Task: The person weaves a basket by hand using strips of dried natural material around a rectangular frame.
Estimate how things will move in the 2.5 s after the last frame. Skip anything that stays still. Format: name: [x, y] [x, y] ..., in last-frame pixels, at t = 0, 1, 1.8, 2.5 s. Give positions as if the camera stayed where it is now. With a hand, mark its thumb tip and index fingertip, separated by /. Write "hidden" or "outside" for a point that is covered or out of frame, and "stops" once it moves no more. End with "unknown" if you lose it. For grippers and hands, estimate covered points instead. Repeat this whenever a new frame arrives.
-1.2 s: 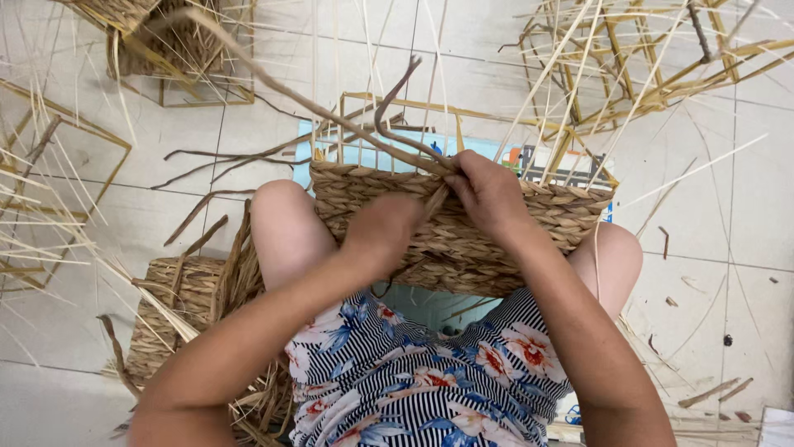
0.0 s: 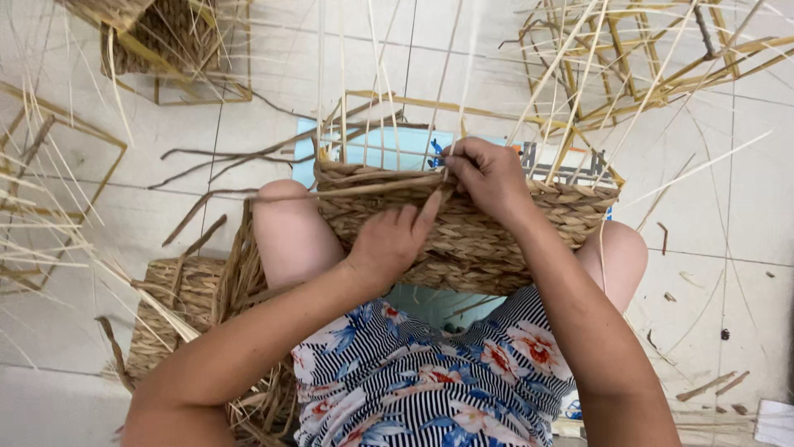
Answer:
long dried brown weaving strip: [347, 191] [321, 118] [281, 191] [291, 180]
left hand: [418, 225]/[430, 196] [416, 161]/[422, 140] [371, 177]/[376, 173] [380, 172]/[381, 170]
right hand: [449, 163]/[448, 160] [438, 177]/[439, 169] [428, 167]/[425, 161] [424, 168]/[436, 160]

